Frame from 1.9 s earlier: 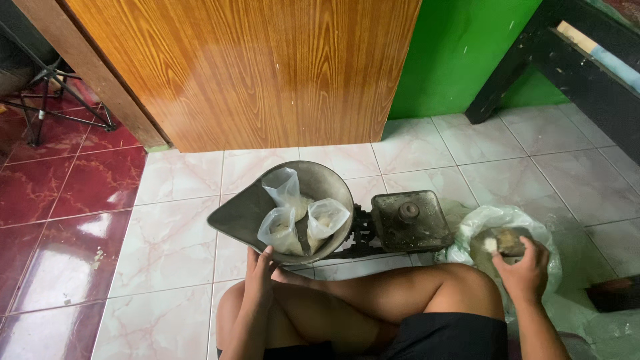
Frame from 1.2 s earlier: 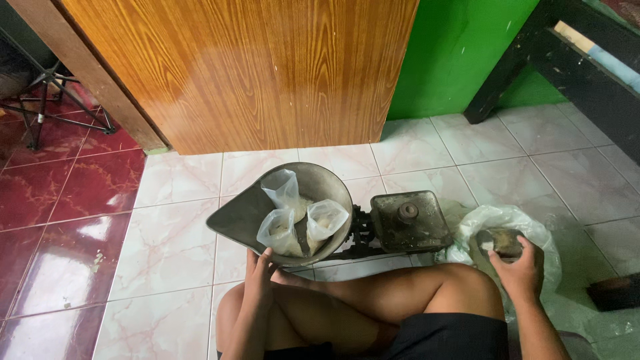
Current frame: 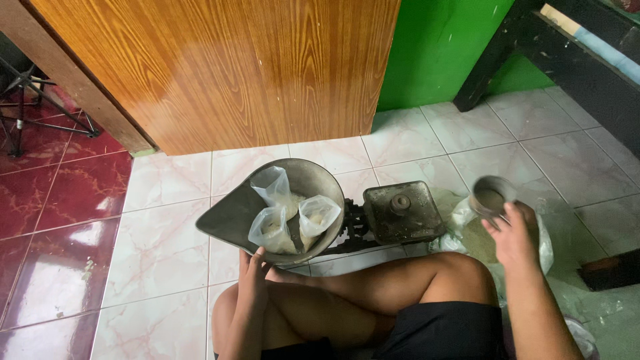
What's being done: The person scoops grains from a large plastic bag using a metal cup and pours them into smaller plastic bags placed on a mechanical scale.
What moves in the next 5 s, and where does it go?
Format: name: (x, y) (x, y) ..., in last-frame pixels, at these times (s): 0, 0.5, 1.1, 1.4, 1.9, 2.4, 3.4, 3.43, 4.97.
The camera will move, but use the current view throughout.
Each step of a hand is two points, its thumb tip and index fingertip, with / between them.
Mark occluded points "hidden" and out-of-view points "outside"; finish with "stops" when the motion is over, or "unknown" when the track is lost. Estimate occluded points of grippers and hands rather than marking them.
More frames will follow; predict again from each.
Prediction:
small metal cup: (493, 198) (310, 181) (264, 201) (372, 173) (430, 199) (425, 201) (435, 197) (432, 199) hidden
right hand: (507, 203)/(510, 200) (318, 201)/(328, 167) (277, 220)/(266, 215) (367, 203)/(387, 177) (426, 221)/(427, 197) (415, 213)/(428, 186) (423, 209)/(441, 188) (422, 210)/(439, 189) unknown

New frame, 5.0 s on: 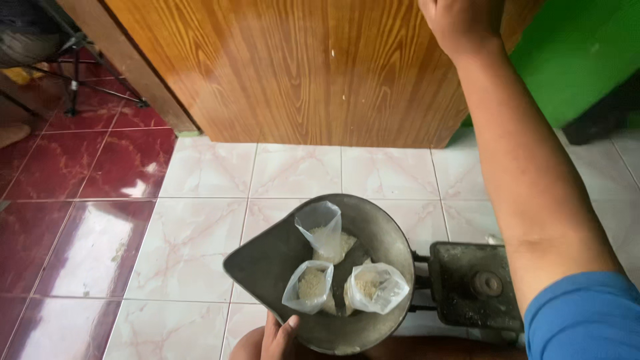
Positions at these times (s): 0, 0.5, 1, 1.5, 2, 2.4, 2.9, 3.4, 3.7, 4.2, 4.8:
small metal cup: hidden hidden (420, 32) (638, 329) (571, 343) (566, 338) (570, 346) (579, 329) (569, 330) (564, 317) (577, 328)

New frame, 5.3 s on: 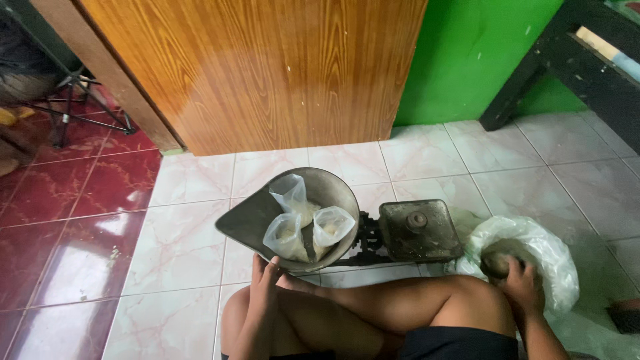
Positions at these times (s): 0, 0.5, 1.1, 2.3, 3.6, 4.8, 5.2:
small metal cup: (497, 264) (498, 266) (496, 262) (529, 246) (439, 220) (287, 202) (284, 206)
left hand: (275, 259)/(270, 241) (274, 256)/(270, 241) (274, 257)/(270, 242) (273, 258)/(269, 242) (272, 258)/(268, 241) (263, 253)/(269, 237) (264, 253)/(268, 235)
right hand: (490, 279)/(507, 256) (493, 279)/(509, 255) (494, 277)/(511, 256) (522, 257)/(540, 256) (455, 233)/(459, 211) (293, 230)/(294, 196) (291, 230)/(292, 195)

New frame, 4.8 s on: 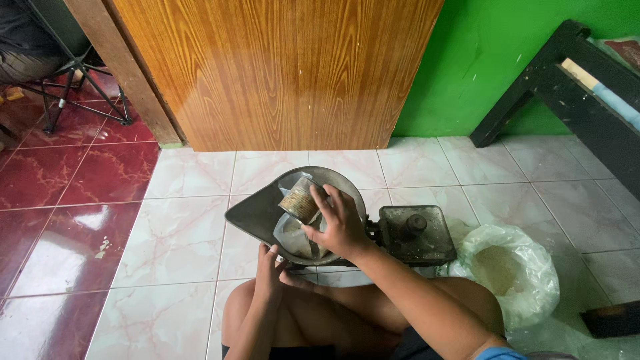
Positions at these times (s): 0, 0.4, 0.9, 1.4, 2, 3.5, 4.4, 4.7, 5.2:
small metal cup: (301, 199) (299, 202) (304, 197) (358, 196) (353, 201) (302, 160) (307, 154) (304, 181) (295, 202)
right hand: (304, 226)/(310, 193) (302, 227)/(309, 192) (305, 222)/(318, 184) (356, 218)/(380, 186) (352, 224)/(366, 197) (302, 182)/(305, 150) (307, 170)/(325, 136) (307, 200)/(323, 158) (299, 229)/(303, 196)

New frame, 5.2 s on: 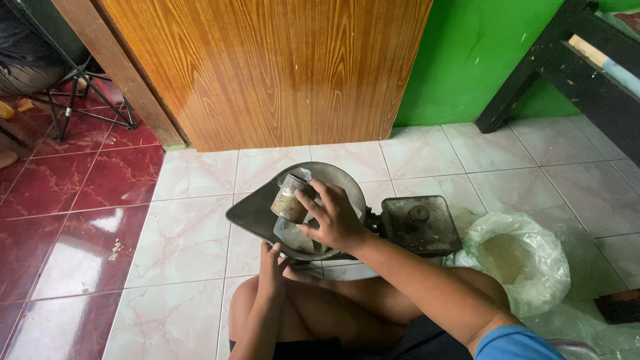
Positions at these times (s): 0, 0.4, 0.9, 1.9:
small metal cup: (292, 199) (299, 191) (487, 241) (540, 277)
left hand: (278, 245)/(280, 235) (277, 247)/(276, 233) (262, 272)/(235, 257) (357, 269)/(348, 267)
right hand: (297, 225)/(299, 193) (303, 217)/(316, 182) (496, 258)/(507, 238) (561, 305)/(581, 279)

